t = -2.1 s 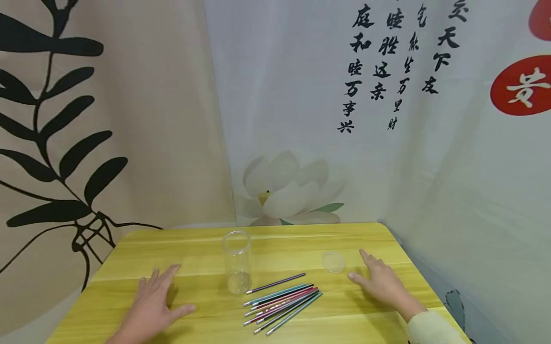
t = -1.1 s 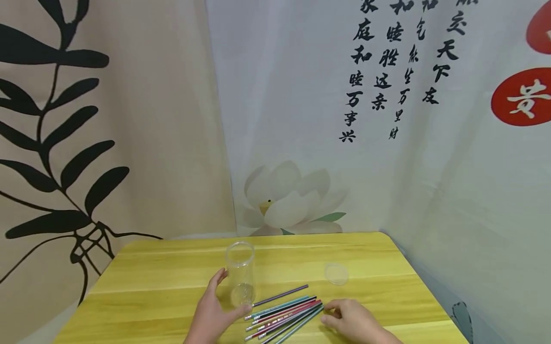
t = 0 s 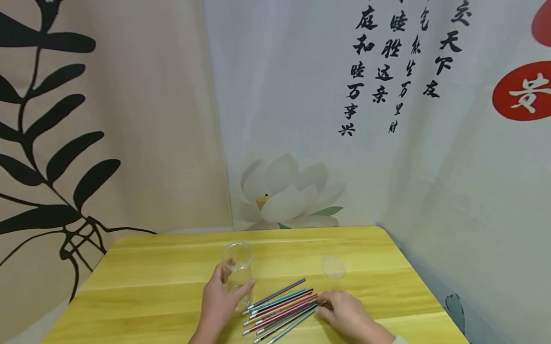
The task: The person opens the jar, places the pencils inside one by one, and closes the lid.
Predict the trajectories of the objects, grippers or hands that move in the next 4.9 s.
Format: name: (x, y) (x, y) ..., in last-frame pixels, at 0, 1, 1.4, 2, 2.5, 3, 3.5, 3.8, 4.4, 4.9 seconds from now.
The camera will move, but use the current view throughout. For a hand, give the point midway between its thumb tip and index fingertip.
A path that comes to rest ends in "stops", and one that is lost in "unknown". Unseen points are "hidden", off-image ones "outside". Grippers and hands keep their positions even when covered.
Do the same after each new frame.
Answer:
teal pencil: (295, 324) (298, 330) (302, 325) (303, 321) (315, 319) (320, 311) (317, 251) (309, 230) (265, 209) (245, 224)
right hand: (310, 307) (311, 307) (314, 305) (319, 309) (334, 312) (328, 309) (314, 283) (287, 253) (245, 234) (234, 249)

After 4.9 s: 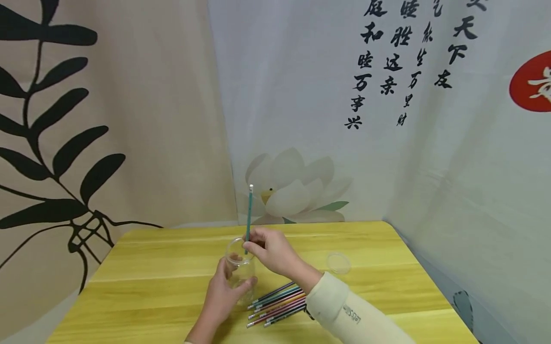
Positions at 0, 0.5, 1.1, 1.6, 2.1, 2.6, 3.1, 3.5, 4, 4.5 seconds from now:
teal pencil: (249, 220) (247, 269) (249, 276) (249, 276) (250, 279) (251, 280) (244, 274) stops
black pencil: (291, 312) (291, 312) (291, 312) (291, 312) (291, 312) (291, 312) (291, 312) (291, 312) (268, 315) (270, 317)
right hand: (238, 245) (238, 245) (238, 246) (238, 245) (242, 249) (246, 247) (276, 315) (286, 320) stops

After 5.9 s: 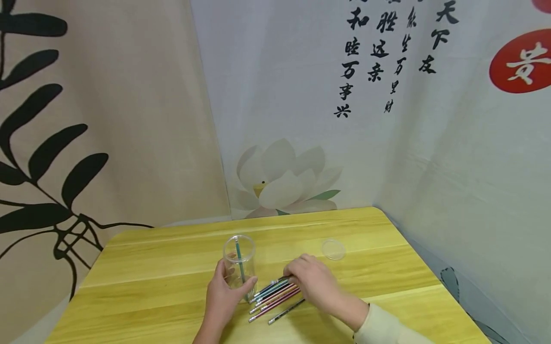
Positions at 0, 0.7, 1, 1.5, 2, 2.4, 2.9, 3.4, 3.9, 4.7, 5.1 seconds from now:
black pencil: (282, 279) (266, 237) (261, 251) (265, 273) (268, 251) (279, 227) (270, 239) (257, 232) (247, 234) (246, 228) (248, 219)
right hand: (282, 278) (266, 227) (259, 230) (257, 243) (268, 227) (288, 203) (272, 219) (268, 222) (267, 220) (260, 218) (262, 209)

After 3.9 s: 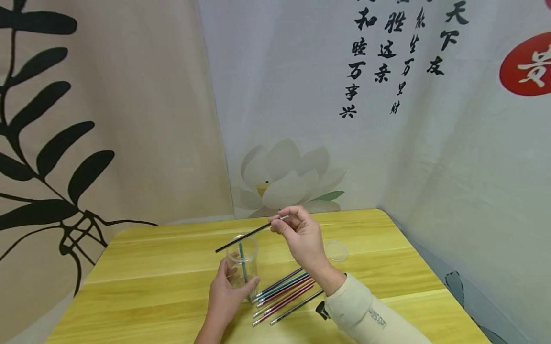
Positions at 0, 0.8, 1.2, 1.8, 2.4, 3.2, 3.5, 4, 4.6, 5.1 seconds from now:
black pencil: (251, 234) (250, 228) (252, 220) (271, 217) (256, 253) (249, 270) stops
purple pencil: (283, 280) (283, 280) (283, 280) (283, 280) (283, 280) (283, 280) (281, 282) (280, 284) (281, 290) (291, 239)
right hand: (271, 220) (263, 218) (266, 210) (284, 200) (257, 227) (287, 269) (289, 272) (288, 273) (289, 276) (303, 246)

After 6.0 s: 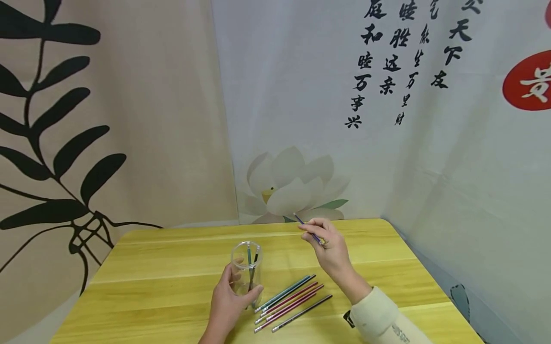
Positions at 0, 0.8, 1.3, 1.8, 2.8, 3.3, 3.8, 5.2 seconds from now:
purple pencil: (310, 231) (269, 241) (268, 253) (263, 256) (265, 262) (264, 263) stops
right hand: (295, 234) (266, 240) (263, 247) (257, 254) (258, 248) (256, 249) (253, 253) (254, 243)

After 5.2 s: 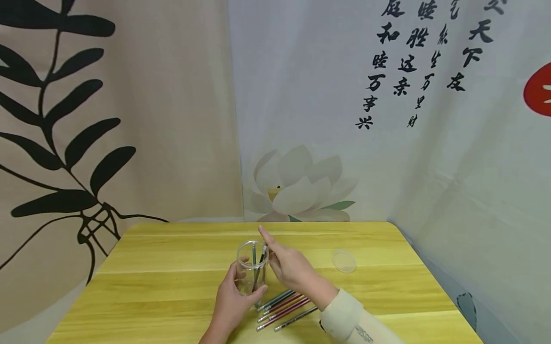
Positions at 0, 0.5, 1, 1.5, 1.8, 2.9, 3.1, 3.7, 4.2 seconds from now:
purple pencil: (266, 264) (271, 264) (270, 267) (269, 268) (270, 269) (271, 270) (271, 270) (272, 271) (294, 220)
right hand: (260, 241) (263, 248) (261, 251) (262, 254) (263, 255) (263, 260) (263, 260) (266, 254) (302, 218)

